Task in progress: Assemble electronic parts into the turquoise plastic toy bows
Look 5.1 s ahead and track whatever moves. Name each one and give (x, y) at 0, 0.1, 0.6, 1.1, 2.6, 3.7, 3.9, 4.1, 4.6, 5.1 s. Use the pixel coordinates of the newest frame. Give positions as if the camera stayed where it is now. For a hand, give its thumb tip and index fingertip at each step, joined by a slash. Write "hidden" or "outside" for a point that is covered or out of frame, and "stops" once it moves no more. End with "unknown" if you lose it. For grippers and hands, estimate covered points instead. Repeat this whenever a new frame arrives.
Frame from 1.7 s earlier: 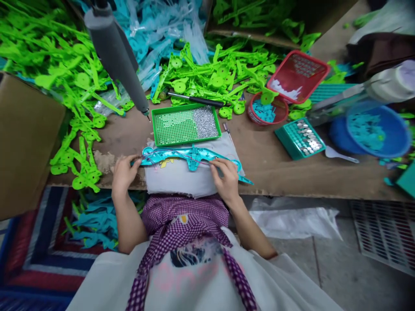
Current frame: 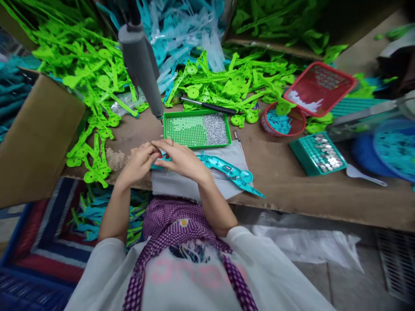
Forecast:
thin red and black LED wires: (184, 158) (185, 158) (189, 158) (192, 156) (201, 159) (214, 156) (216, 158) (219, 160) (231, 175) (231, 175)
left hand: (159, 153)/(158, 159) (162, 156)/(164, 160) (158, 166)/(157, 157) (159, 167)/(160, 162) (160, 165)/(158, 162) (145, 137)/(144, 139) (146, 139)/(144, 138) (154, 148)/(149, 140) (225, 167)/(223, 154) (233, 168)/(235, 154)
right hand: (156, 161)/(152, 148) (161, 160)/(157, 154) (210, 159)/(209, 158) (222, 144)/(220, 146) (220, 169)/(217, 170) (278, 157)/(270, 161) (298, 162)/(293, 167) (302, 172)/(306, 170) (237, 168)/(233, 162) (250, 156)/(244, 150)

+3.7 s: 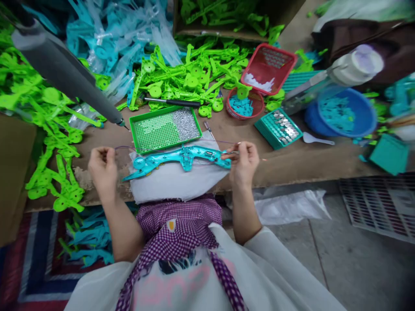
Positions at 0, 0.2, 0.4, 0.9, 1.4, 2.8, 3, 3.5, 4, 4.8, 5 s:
turquoise plastic toy bow: (186, 157) (186, 157) (186, 157) (182, 155) (185, 155) (186, 155) (183, 156) (187, 161) (184, 133) (173, 121) (174, 120)
small clear-handled screwdriver: (209, 130) (209, 130) (209, 130) (209, 130) (209, 130) hidden hidden hidden hidden (208, 143) (206, 144)
thin red and black LED wires: (185, 154) (189, 155) (192, 156) (206, 168) (206, 168) (206, 168) (206, 168) (206, 168) (203, 169) (199, 171) (199, 175)
left hand: (111, 150)/(111, 152) (115, 151)/(113, 150) (126, 158)/(118, 152) (201, 161)/(197, 148) (207, 160)/(206, 146) (202, 158)/(203, 160) (202, 166)/(202, 163) (207, 188)/(200, 171) (220, 162)/(205, 145) (200, 147)/(189, 138) (199, 147)/(189, 135)
right hand: (240, 142)/(236, 146) (260, 142)/(258, 147) (265, 150)/(269, 147) (211, 159)/(207, 154) (219, 145)/(214, 140) (237, 149)/(230, 147) (226, 158)/(222, 148) (227, 161)/(224, 158) (223, 164)/(221, 160) (218, 131)/(209, 145) (206, 132)/(203, 145)

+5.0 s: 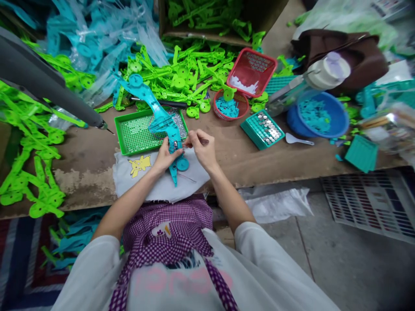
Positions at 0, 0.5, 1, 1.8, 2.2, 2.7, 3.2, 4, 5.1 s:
turquoise plastic toy bow: (161, 121) (163, 121) (200, 110) (282, 86) (170, 112) (168, 118) (165, 122) stops
right hand: (189, 132)/(188, 145) (184, 132)/(185, 147) (211, 129)/(202, 143) (204, 154)/(199, 149) (207, 157)/(197, 148) (271, 128)/(268, 127) (266, 124)/(263, 124) (175, 145)/(174, 146) (181, 150)/(172, 143)

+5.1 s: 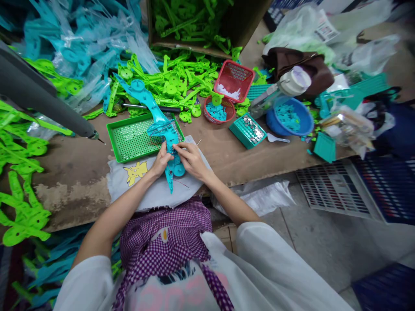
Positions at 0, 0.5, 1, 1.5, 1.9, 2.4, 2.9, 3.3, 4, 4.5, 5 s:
turquoise plastic toy bow: (161, 126) (162, 127) (164, 125) (163, 127) (162, 127) (157, 125) (158, 121) (151, 139) (143, 168) (139, 169) (143, 173)
thin red and black LED wires: hidden (188, 183) (191, 180) (184, 182) (184, 183) (183, 184) (183, 183) hidden hidden (159, 169) (177, 162)
left hand: (173, 156)/(176, 143) (177, 154)/(175, 144) (179, 154)/(177, 141) (178, 153)/(177, 141) (178, 152)/(176, 141) (174, 155)/(172, 143) (173, 154)/(172, 139) (182, 161)/(174, 156) (169, 191)/(164, 176) (160, 185)/(160, 169) (152, 179)/(151, 173)
right hand: (179, 154)/(170, 147) (257, 120)/(254, 120) (245, 125)/(243, 127) (176, 152)/(173, 152) (181, 158)/(171, 152) (204, 123)/(200, 114) (179, 121)/(179, 117) (190, 117)/(181, 110) (177, 172)/(174, 169) (171, 165)/(170, 163) (193, 156)/(188, 154)

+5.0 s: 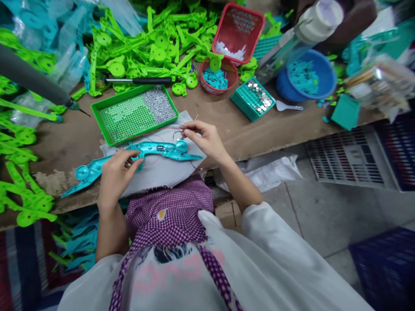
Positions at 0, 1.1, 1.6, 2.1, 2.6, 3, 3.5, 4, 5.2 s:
small clear-handled screwdriver: (183, 131) (183, 131) (183, 131) (184, 138) (177, 143) (182, 137) hidden hidden (186, 136)
thin red and black LED wires: (159, 136) (153, 136) (142, 140) (142, 140) (142, 140) (142, 140) (145, 142) stops
left hand: (143, 160)/(142, 155) (158, 159)/(157, 157) (162, 156)/(160, 158) (161, 151)/(160, 147) (162, 150)/(161, 148) (162, 151)/(160, 145) (161, 151)/(160, 146) (162, 151)/(160, 147) (117, 170)/(122, 160)
right hand: (183, 131)/(179, 130) (189, 138)/(185, 138) (196, 130)/(196, 131) (172, 143)/(174, 142) (169, 147)/(171, 147) (172, 140)/(175, 139) (163, 150)/(162, 152) (162, 133)/(164, 130) (184, 156)/(179, 152)

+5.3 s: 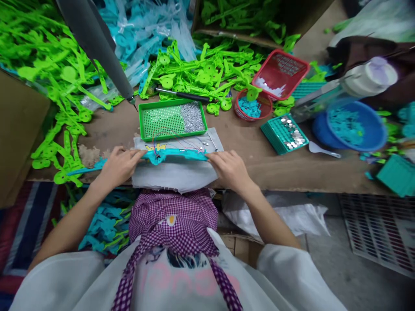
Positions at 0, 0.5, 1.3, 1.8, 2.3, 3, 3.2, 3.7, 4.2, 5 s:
turquoise plastic toy bow: (156, 155) (158, 155) (133, 149) (130, 151) (134, 149) (134, 147) (135, 146) (137, 146) (135, 151) (133, 155)
thin red and black LED wires: (175, 144) (177, 149) (181, 153) (170, 152) (175, 150) (178, 150) (178, 149) (180, 147) (180, 148) (181, 151)
left hand: (138, 160)/(146, 153) (142, 158)/(148, 155) (159, 176)/(150, 163) (151, 162)/(143, 148) (150, 161)/(147, 148) (151, 159)/(150, 148) (151, 156)/(149, 149) (154, 156)/(152, 148) (155, 158)/(150, 146) (157, 161)/(150, 148)
right hand: (209, 161)/(205, 156) (196, 153)/(203, 152) (183, 180)/(184, 180) (169, 138)/(165, 139) (160, 168)/(153, 165) (160, 167)/(153, 165) (160, 163)/(154, 163) (161, 157)/(156, 151) (161, 159)/(159, 156) (177, 161)/(172, 154)

